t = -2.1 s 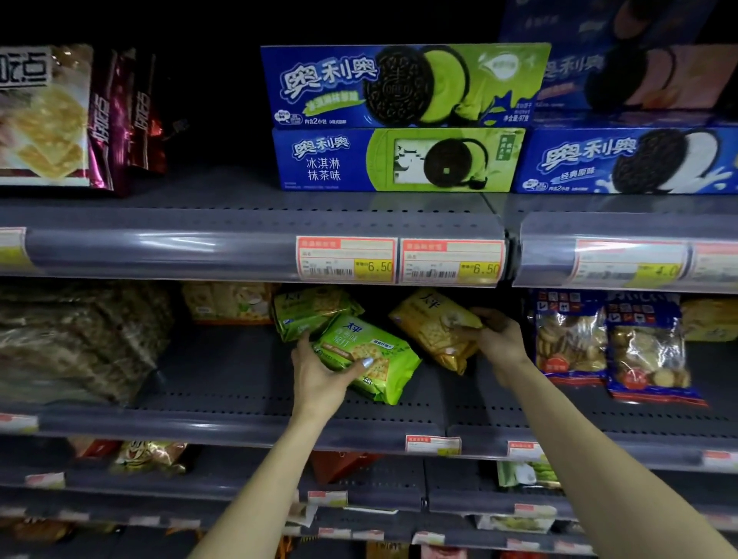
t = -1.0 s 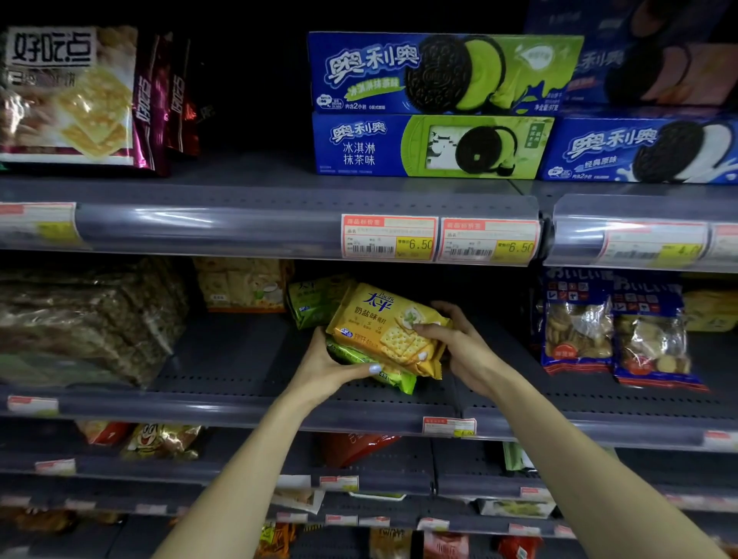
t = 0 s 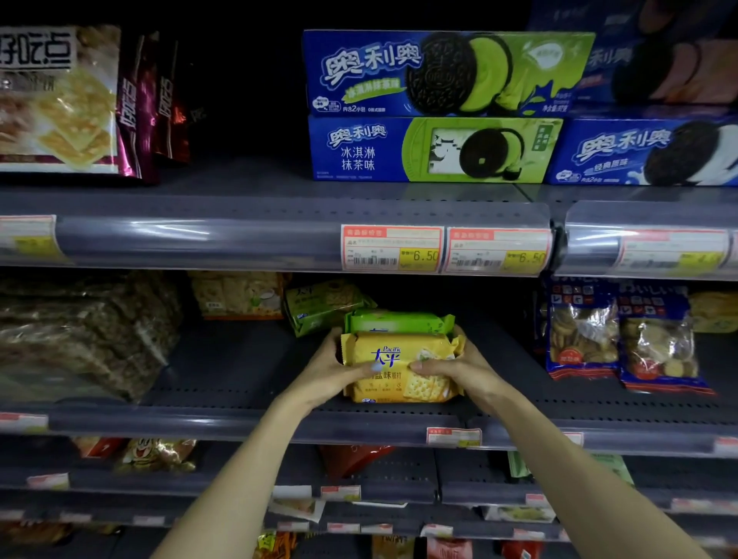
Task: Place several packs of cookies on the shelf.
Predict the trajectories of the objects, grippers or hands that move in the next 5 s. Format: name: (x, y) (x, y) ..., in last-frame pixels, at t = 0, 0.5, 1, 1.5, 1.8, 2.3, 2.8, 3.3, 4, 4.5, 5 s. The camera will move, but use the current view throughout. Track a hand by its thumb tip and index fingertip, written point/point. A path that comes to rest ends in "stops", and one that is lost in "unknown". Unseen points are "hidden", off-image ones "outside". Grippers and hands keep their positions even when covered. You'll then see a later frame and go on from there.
bright green cracker pack: (399, 325) (431, 323) (448, 311) (462, 302) (462, 301) (461, 303) (467, 304) (469, 305) (459, 305) (466, 311) (544, 316)
yellow cracker pack: (401, 368) (429, 364) (444, 353) (455, 338) (460, 336) (457, 329) (453, 320) (453, 320) (455, 326) (465, 334) (548, 343)
light green cracker pack: (326, 305) (329, 304) (332, 306) (332, 330) (387, 352) (423, 359) (431, 356) (430, 355) (438, 368) (446, 377) (523, 389)
left hand: (387, 360)/(357, 327) (321, 296)/(298, 313) (330, 326)/(291, 303) (325, 360)/(313, 331) (367, 382)/(360, 339) (408, 377)/(384, 320) (434, 367)/(416, 321) (426, 355)/(425, 336) (440, 379)/(420, 329) (453, 389)/(431, 333) (556, 413)/(496, 342)
right hand: (410, 373)/(422, 332) (437, 368)/(458, 328) (449, 354)/(478, 317) (458, 339)/(488, 312) (459, 337)/(488, 309) (481, 338)/(479, 315) (459, 381)/(504, 312) (457, 379)/(490, 311) (470, 389)/(482, 320) (480, 398)/(487, 323) (578, 413)/(558, 345)

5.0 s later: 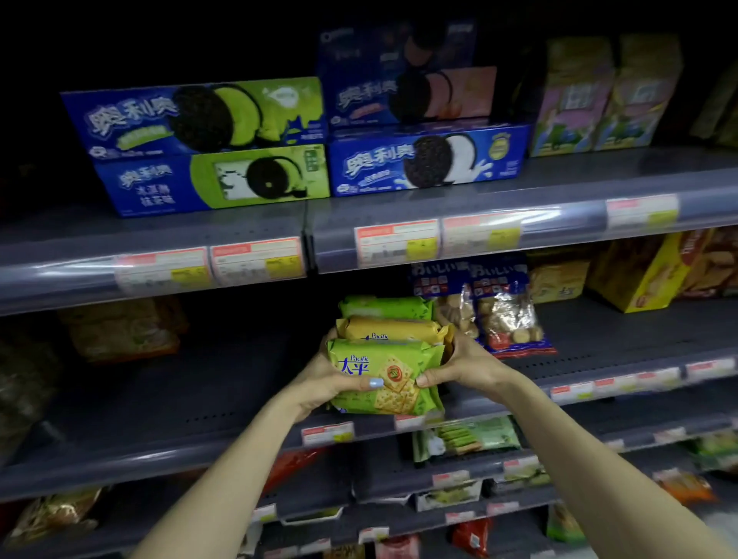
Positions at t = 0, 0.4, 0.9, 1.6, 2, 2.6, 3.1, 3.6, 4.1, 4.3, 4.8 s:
bright green cracker pack: (386, 309) (484, 302) (561, 283) (599, 278) (585, 272) (592, 277) (590, 274) (591, 276) (595, 275) stops
yellow cracker pack: (392, 332) (491, 326) (570, 305) (608, 298) (594, 292) (599, 295) (596, 291) (599, 292) stops
light green cracker pack: (385, 377) (488, 374) (568, 350) (614, 337) (600, 328) (605, 330) (602, 323) (609, 325) stops
left hand: (383, 391)/(359, 339) (504, 391)/(444, 329) (585, 361)/(525, 315) (617, 346)/(571, 306) (607, 334)/(563, 291) (615, 345)/(557, 289) (616, 349)/(543, 288) (631, 349)/(542, 290) (639, 332)/(533, 285) (615, 334)/(540, 289) (617, 332)/(564, 286)
right hand: (414, 389)/(412, 332) (524, 384)/(506, 315) (611, 365)/(580, 302) (658, 338)/(625, 280) (636, 329)/(607, 277) (642, 341)/(616, 294) (628, 343)/(612, 293) (631, 336)/(627, 286) (626, 334)/(622, 283) (646, 330)/(614, 285) (646, 328)/(606, 285)

